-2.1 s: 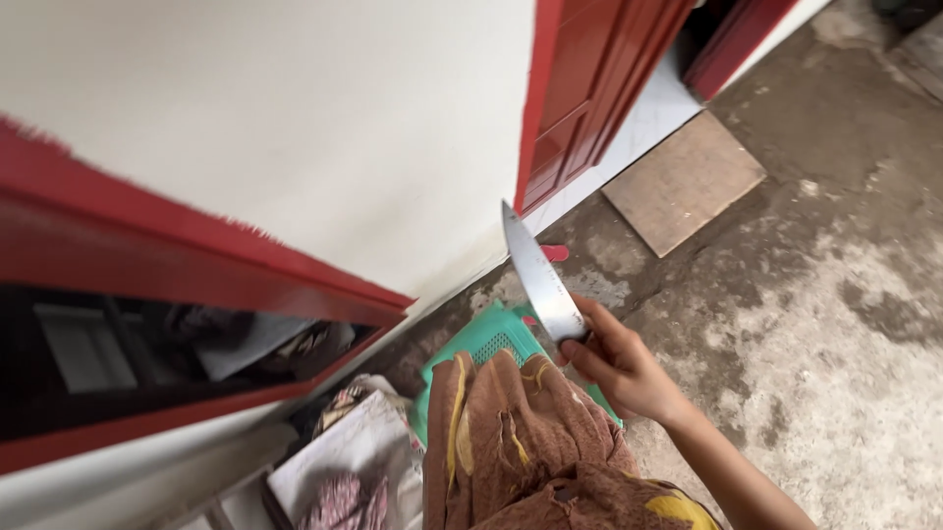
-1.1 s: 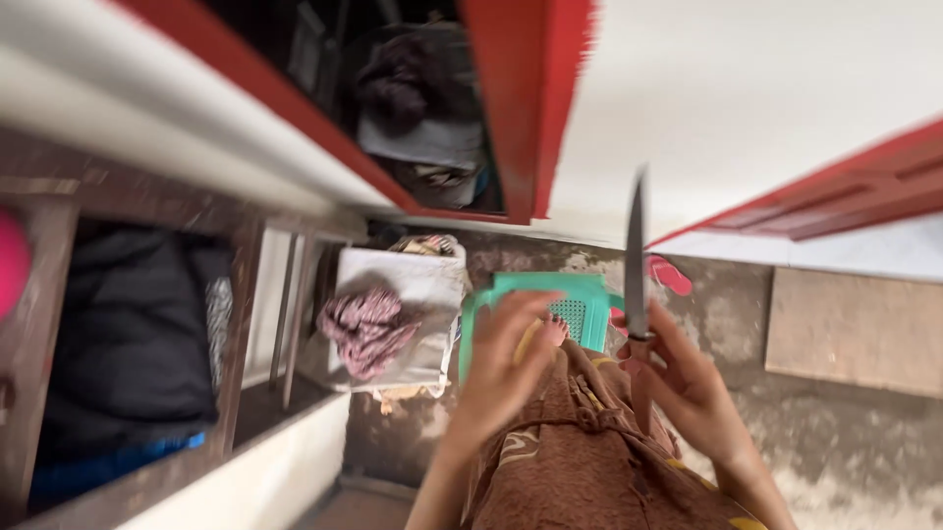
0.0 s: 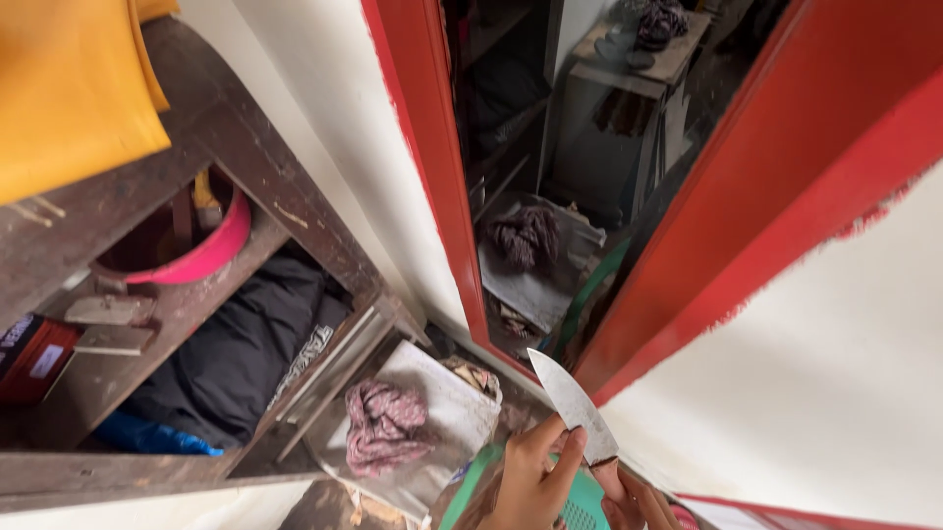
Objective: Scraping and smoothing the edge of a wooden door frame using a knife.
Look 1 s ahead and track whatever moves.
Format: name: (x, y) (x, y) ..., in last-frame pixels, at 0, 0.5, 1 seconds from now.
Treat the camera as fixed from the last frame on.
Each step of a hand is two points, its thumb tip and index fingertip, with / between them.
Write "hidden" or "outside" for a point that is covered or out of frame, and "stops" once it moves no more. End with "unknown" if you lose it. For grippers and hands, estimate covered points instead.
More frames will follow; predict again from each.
kitchen knife with wooden handle: (586, 427) (520, 250) outside
left hand: (579, 430)/(581, 441) (510, 245)/(497, 270) outside
right hand: (611, 493)/(615, 467) (550, 323)/(554, 282) (551, 98)/(573, 31)

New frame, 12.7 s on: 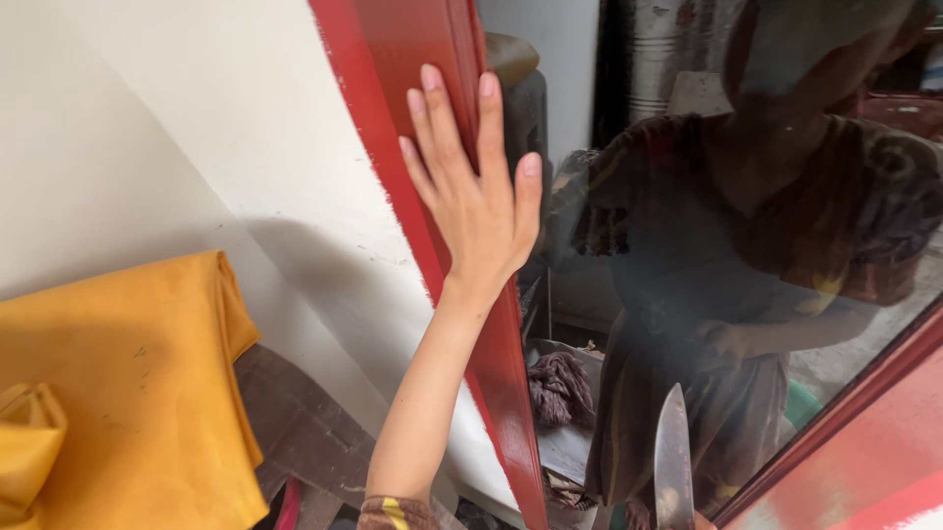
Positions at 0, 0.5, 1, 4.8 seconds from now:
kitchen knife with wooden handle: hidden hidden (647, 506) (529, 90)
left hand: (528, 155)/(487, 86) (531, 152)/(490, 78) (533, 153)/(493, 86) (564, 179)/(517, 126)

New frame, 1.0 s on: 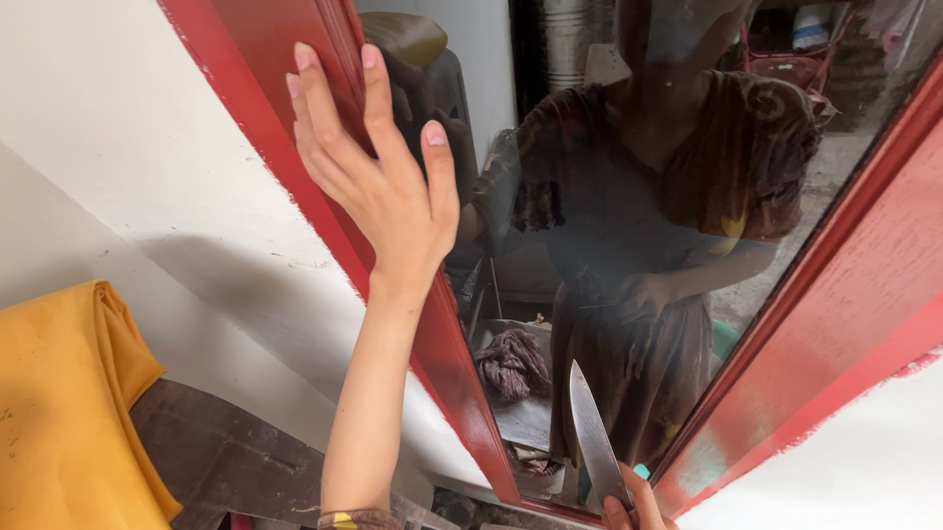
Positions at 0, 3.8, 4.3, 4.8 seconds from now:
kitchen knife with wooden handle: (598, 459) (407, 59) (407, 56) (704, 207)
left hand: (423, 127)/(369, 58) (459, 151)/(401, 100) (458, 139)/(400, 91) (709, 422)/(693, 367)

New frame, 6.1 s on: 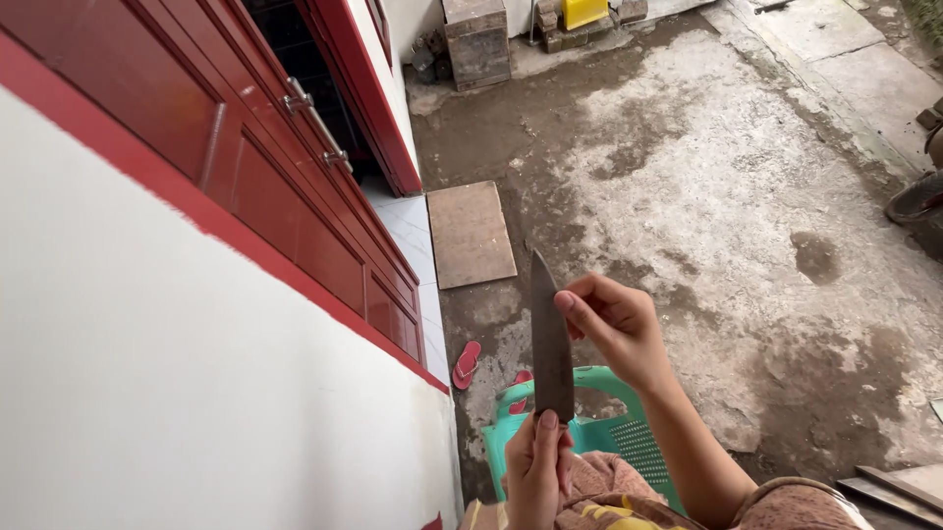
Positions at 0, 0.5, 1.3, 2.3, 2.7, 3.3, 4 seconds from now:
kitchen knife with wooden handle: (553, 368) (602, 302) (664, 293) (707, 310) (682, 305) (678, 309) (682, 324)
left hand: (550, 416)/(570, 446) (610, 339)/(615, 355) (671, 329)/(664, 352) (699, 348)/(686, 365) (690, 341)/(686, 355) (673, 337)/(685, 358) (666, 355)/(663, 385)
right hand: (562, 299)/(563, 316) (597, 305)/(592, 270) (654, 265)/(653, 234) (753, 216)/(748, 220) (729, 229)/(703, 219) (691, 257)/(686, 273) (691, 251)/(691, 253)

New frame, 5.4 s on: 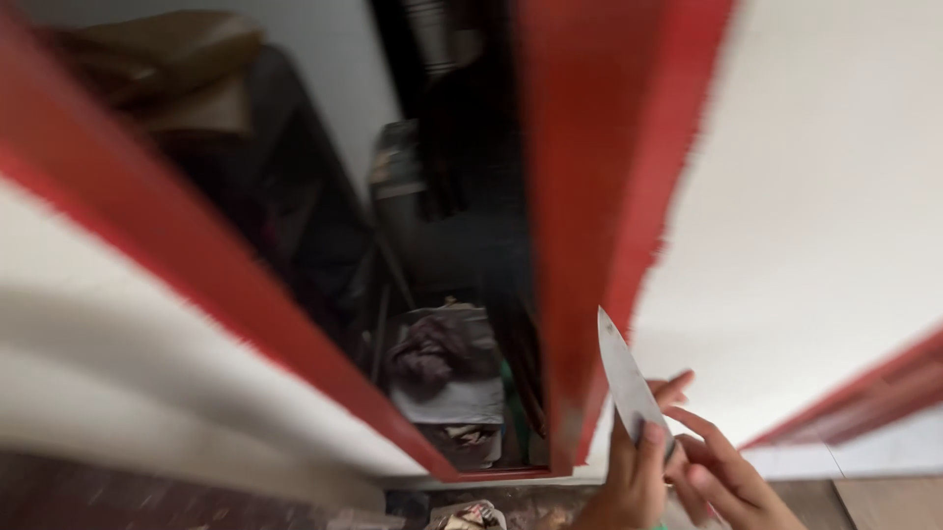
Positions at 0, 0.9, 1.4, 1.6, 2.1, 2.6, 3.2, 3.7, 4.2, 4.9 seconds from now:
kitchen knife with wooden handle: (637, 405) (418, 245) (367, 216) (352, 203) (350, 202) (353, 200) (355, 206) (355, 206) (354, 202) (361, 209)
left hand: (651, 422)/(681, 379) (355, 213)/(214, 151) (344, 169)/(190, 98) (349, 183)/(191, 100) (338, 182)/(205, 105) (343, 188)/(210, 112) (338, 190)/(217, 123) (338, 186)/(223, 125) (331, 181)/(244, 137) (345, 192)/(242, 139)
right hand: (693, 470)/(664, 408) (450, 314)/(448, 267) (395, 281)/(406, 282) (381, 268)/(392, 272) (378, 268)/(396, 276) (381, 271)/(397, 278) (386, 272)/(401, 274) (383, 268)/(397, 267) (386, 265)/(395, 266) (392, 272)/(403, 269)

